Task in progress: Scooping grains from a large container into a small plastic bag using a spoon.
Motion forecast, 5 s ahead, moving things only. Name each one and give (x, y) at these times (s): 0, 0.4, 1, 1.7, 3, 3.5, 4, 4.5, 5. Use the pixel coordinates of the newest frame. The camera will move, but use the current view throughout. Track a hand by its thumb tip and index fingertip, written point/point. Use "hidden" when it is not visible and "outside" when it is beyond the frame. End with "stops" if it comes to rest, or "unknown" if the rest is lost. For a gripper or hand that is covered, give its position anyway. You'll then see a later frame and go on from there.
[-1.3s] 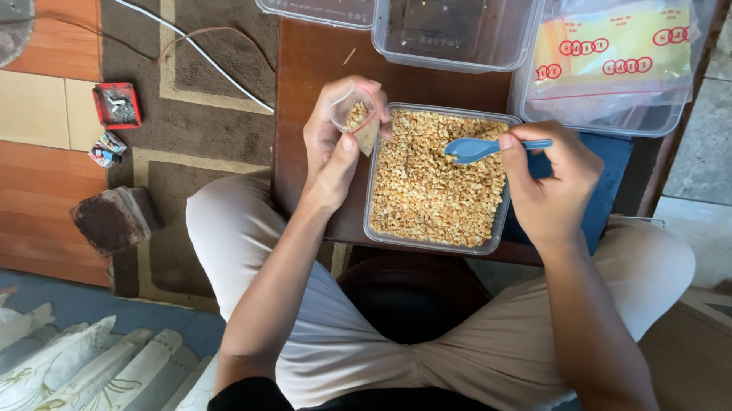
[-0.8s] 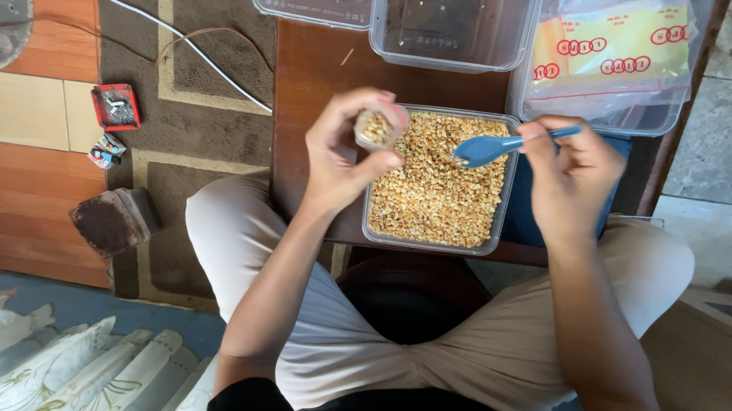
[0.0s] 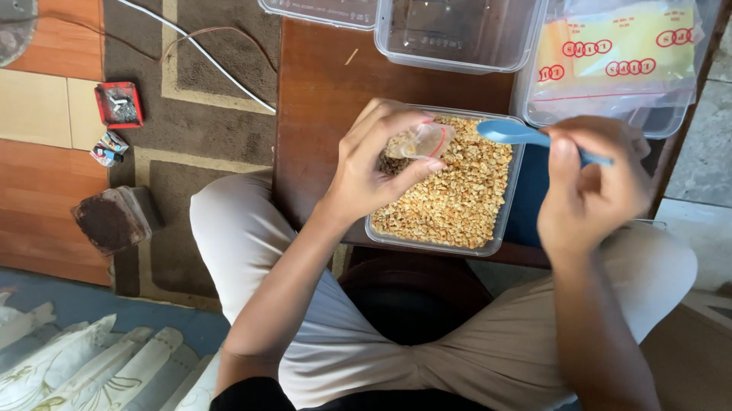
blue plastic spoon: (534, 137) (502, 144) (479, 164) (470, 165) (505, 147) (545, 146) (527, 149) (483, 161) (493, 154)
left hand: (445, 167)/(430, 123) (437, 162)/(424, 120) (432, 160)/(423, 118) (430, 157)/(424, 115) (439, 168)/(423, 122) (453, 179)/(436, 123) (449, 175)/(435, 123) (448, 171)/(435, 123) (447, 170)/(434, 124)
right hand: (565, 144)/(558, 139) (522, 129)/(526, 138) (494, 150)/(496, 164) (484, 152)/(481, 165) (520, 132)/(520, 135) (568, 133)/(563, 136) (550, 165)/(527, 166) (491, 148)/(495, 153) (506, 144)/(506, 145)

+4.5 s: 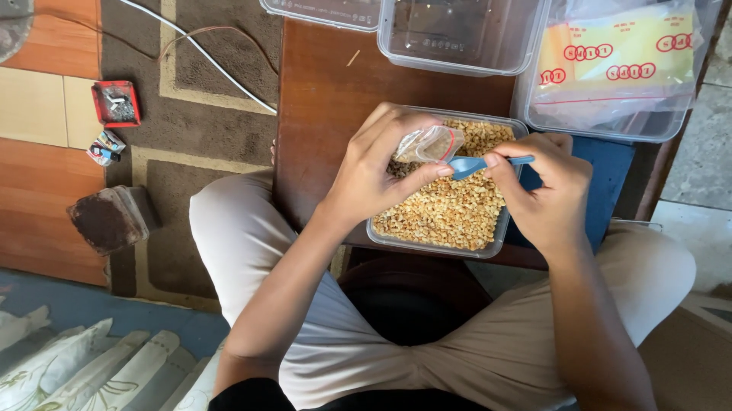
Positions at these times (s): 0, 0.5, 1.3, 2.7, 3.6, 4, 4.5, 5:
small clear zip bag: (429, 144) (428, 145) (427, 144) (432, 148) (410, 143) (414, 143) (425, 149) (428, 148)
blue plastic spoon: (485, 163) (495, 156) (515, 147) (505, 161) (463, 165) (483, 159) (537, 146) (515, 163)
left hand: (451, 173)/(438, 125) (450, 172)/(437, 126) (450, 172)/(436, 128) (458, 180)/(444, 132) (423, 163)/(416, 123) (426, 166)/(416, 122) (450, 181)/(433, 127) (452, 182)/(440, 122)
right hand: (493, 151)/(497, 156) (508, 146)/(507, 147) (537, 134)/(535, 139) (542, 149)/(535, 158) (476, 155)/(472, 162) (497, 150)/(498, 151) (554, 134)/(558, 133) (533, 169)/(516, 178)

